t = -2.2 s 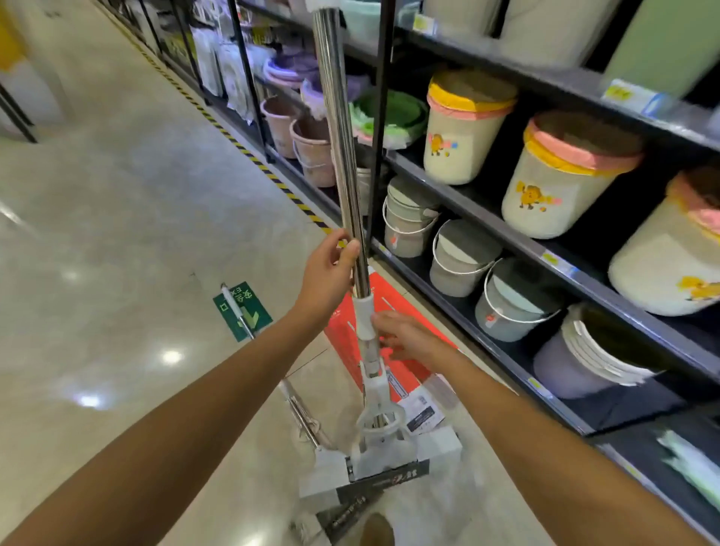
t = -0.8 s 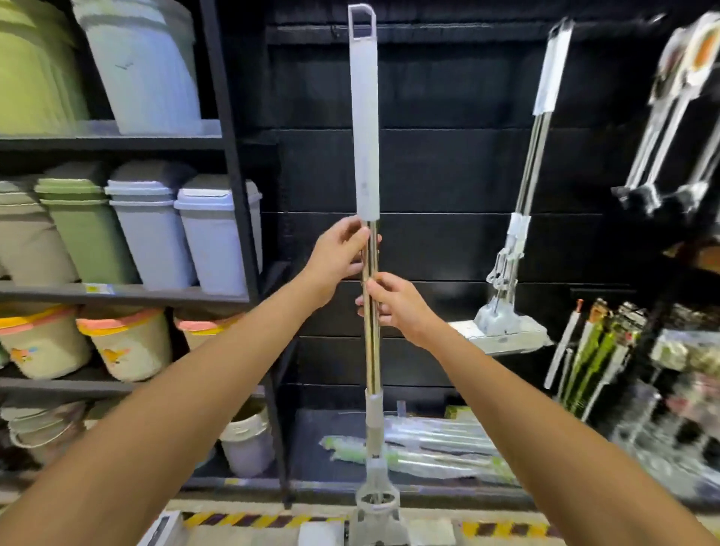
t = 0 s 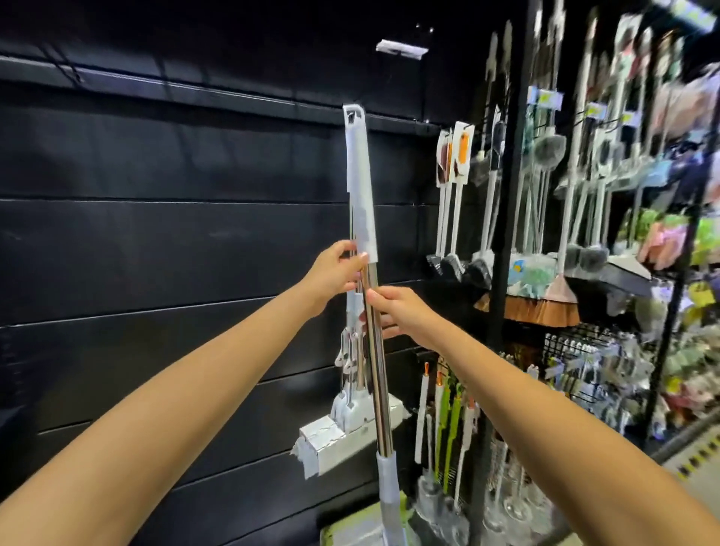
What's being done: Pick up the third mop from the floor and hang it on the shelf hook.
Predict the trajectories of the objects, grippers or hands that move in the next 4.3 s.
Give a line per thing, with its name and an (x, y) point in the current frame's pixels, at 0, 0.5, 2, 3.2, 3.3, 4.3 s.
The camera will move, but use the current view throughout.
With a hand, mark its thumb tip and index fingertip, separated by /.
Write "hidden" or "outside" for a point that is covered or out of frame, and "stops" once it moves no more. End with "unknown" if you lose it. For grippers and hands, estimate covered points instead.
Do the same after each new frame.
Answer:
white sponge mop with steel pole: (379, 388) (381, 315) (393, 259) (379, 255) (378, 256) (376, 249)
left hand: (368, 254)/(360, 242) (383, 206)/(377, 192) (387, 149)/(384, 143) (366, 166)/(361, 160) (364, 167)/(360, 162) (349, 224)/(337, 211)
right hand: (364, 291)/(356, 299) (379, 225)/(370, 230) (389, 171)/(380, 176) (368, 184)/(361, 189) (366, 186)/(359, 191) (361, 218)/(364, 215)

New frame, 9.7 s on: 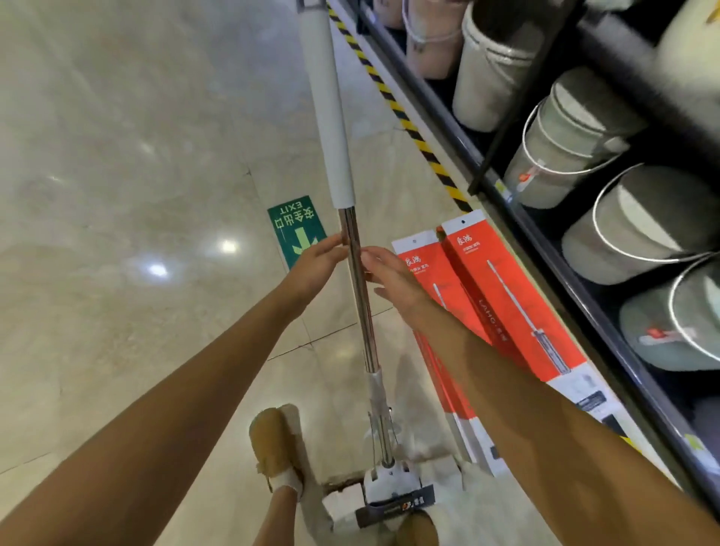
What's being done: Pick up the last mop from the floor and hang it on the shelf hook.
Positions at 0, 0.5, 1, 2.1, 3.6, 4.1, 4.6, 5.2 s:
white sponge mop with steel pole and black label: (366, 326) (387, 391) outside hidden hidden hidden hidden hidden
left hand: (348, 243)/(359, 233) (396, 219)/(393, 210) unknown
right hand: (361, 255)/(356, 252) (379, 321)/(365, 315) outside unknown

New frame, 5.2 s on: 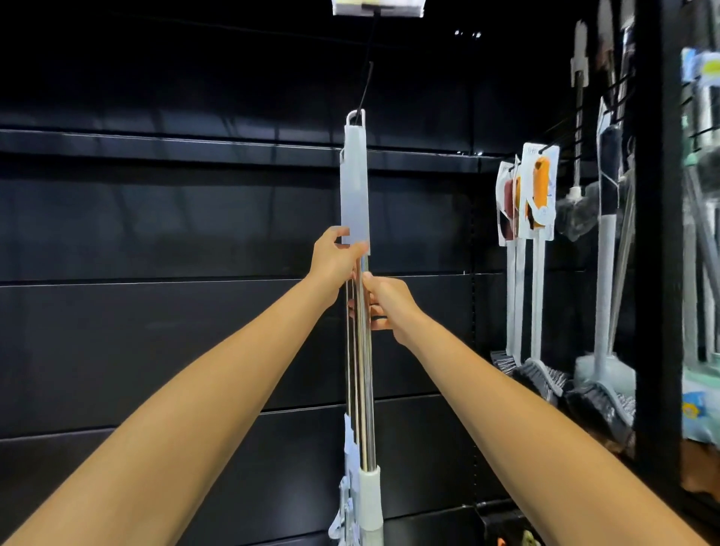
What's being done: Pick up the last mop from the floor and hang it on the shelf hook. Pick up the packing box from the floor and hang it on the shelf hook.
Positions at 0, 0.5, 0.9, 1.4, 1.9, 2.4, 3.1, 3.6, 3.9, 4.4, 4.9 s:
white sponge mop with steel pole and black label: (367, 405) (374, 401) (366, 397) (356, 365) stops
left hand: (363, 242)/(349, 228) (361, 250)/(349, 233) (351, 266)/(343, 250) (310, 453)/(290, 398) unknown
right hand: (364, 273)/(354, 284) (365, 274)/(357, 284) (366, 293)/(361, 297) (362, 445)/(365, 418) outside unknown

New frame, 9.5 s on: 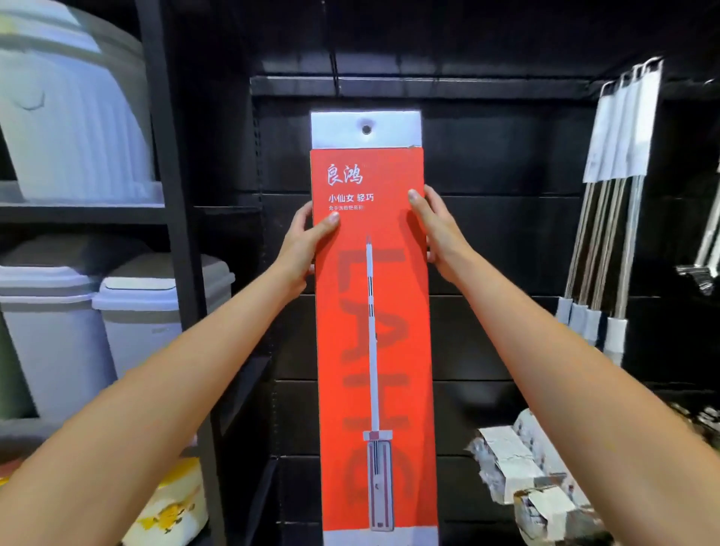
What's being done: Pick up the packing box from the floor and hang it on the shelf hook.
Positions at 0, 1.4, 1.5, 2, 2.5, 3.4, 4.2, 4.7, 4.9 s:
long red and white mop box: (372, 343) (338, 195) (335, 194) (335, 190) (337, 196) (331, 201) (341, 211) (338, 209) (337, 202)
left hand: (340, 212)/(325, 202) (296, 8)/(295, 23) (295, 8)/(293, 20) outside/(295, 12) (299, 7)/(300, 23) (305, 107)/(299, 108) (316, 171)/(312, 162) (320, 186)/(311, 175) (322, 206)/(306, 196)
right hand: (406, 188)/(416, 185) (359, 29)/(359, 33) (356, 29)/(356, 33) (357, 21)/(360, 29) (359, 23)/(361, 32) (347, 102)/(349, 100) (357, 168)/(362, 165) (357, 181)/(365, 177) (356, 203)/(362, 200)

